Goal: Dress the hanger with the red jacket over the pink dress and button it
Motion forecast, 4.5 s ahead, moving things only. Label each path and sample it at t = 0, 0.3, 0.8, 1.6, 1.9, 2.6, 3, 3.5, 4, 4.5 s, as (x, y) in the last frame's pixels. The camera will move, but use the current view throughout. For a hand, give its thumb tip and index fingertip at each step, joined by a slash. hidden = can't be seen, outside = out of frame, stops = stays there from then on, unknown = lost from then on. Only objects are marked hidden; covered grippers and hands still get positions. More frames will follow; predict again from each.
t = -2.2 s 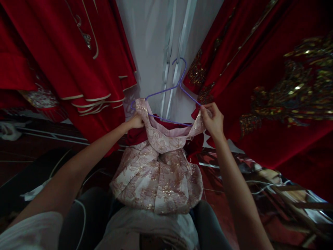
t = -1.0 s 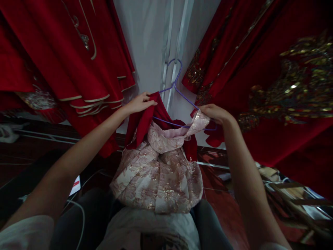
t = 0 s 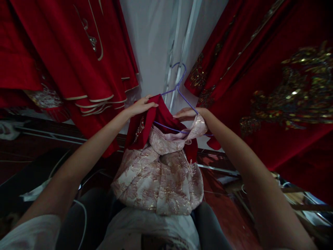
small red jacket with floral clasps: (161, 117) (165, 117) (171, 116) (172, 117) (170, 118) (169, 117) (168, 121) stops
left hand: (157, 105)/(157, 102) (157, 105)/(154, 106) (156, 107)/(153, 112) (157, 111)/(154, 114) (159, 112)/(156, 114) (158, 115)/(156, 112) (167, 127)/(168, 123) (164, 124)/(164, 123) (165, 127)/(164, 126) (168, 129)/(168, 127)
right hand: (173, 119)/(175, 121) (182, 110)/(183, 105) (219, 107)/(218, 103) (205, 118)/(209, 113) (199, 112)/(199, 113) (179, 119)/(181, 120) (171, 123)/(174, 124) (169, 127)/(170, 124) stops

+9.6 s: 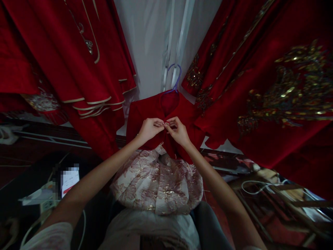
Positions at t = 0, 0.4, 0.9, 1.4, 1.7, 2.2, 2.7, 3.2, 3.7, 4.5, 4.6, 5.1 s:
left hand: (164, 127)/(165, 125) (164, 127)/(165, 125) (164, 129)/(165, 125) (163, 131)/(165, 124) (158, 129)/(165, 124) (161, 132)/(161, 121) (158, 134)/(161, 116) (164, 131)/(170, 121) (164, 129)/(168, 124) (167, 124)/(172, 118) (172, 117)/(178, 110) (178, 112)/(180, 105)
right hand: (166, 125)/(168, 122) (165, 126)/(168, 123) (166, 128)/(168, 123) (165, 129)/(168, 121) (165, 135)/(165, 121) (171, 130)/(169, 123) (174, 129)/(171, 123) (172, 132)/(171, 124) (174, 131)/(174, 122) (170, 128)/(171, 127) (171, 128)/(171, 127) (173, 128)/(175, 127)

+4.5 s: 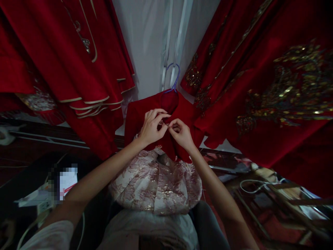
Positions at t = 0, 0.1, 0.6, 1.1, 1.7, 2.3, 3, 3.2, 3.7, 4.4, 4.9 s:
left hand: (166, 123)/(171, 117) (170, 117)/(177, 109) (176, 111)/(178, 104) (165, 128)/(169, 127) (162, 134)/(164, 123) (153, 128)/(157, 128) (153, 137)/(156, 131) (155, 135)/(155, 131) (156, 135)/(157, 129) (151, 143)/(157, 138) (156, 134)/(152, 121)
right hand: (169, 128)/(170, 126) (169, 128)/(170, 126) (172, 128)/(174, 127) (171, 127)/(173, 125) (170, 127)/(169, 124) (168, 131)/(169, 125) (174, 136)/(178, 132) (177, 138)/(180, 132) (182, 140)/(182, 135) (174, 153)/(184, 146) (173, 146)/(185, 145)

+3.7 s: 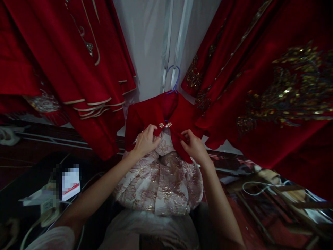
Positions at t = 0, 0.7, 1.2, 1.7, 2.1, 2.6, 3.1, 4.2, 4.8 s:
left hand: (156, 135)/(157, 130) (151, 144)/(158, 139) (157, 135)/(153, 122) (154, 136)/(152, 129) (148, 130)/(149, 123) (143, 129)/(143, 126) (148, 130)/(149, 128) (148, 133)/(147, 131) (144, 139)/(143, 136)
right hand: (183, 140)/(182, 135) (175, 154)/(184, 146) (173, 146)/(186, 145) (171, 146)/(176, 145) (171, 145)/(171, 151) (169, 142)/(166, 142) (151, 133)/(150, 132) (151, 131)/(150, 130) (166, 142)/(166, 138)

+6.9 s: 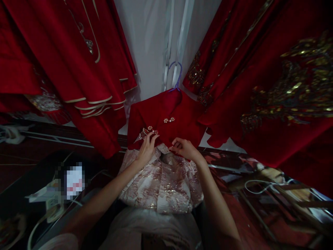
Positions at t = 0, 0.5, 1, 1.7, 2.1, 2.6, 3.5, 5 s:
left hand: (154, 146)/(159, 135) (157, 152)/(159, 150) (148, 144)/(149, 140) (149, 145)/(149, 142) (149, 144)/(148, 141) (149, 145)/(148, 142) (149, 146)/(149, 143) (150, 145)/(150, 145)
right hand: (171, 148)/(173, 147) (174, 145)/(176, 144) (173, 146)/(174, 145) (151, 143)/(153, 143) (151, 143)/(151, 143) (151, 142)/(152, 143) (153, 143)/(152, 143) (155, 148)/(152, 144)

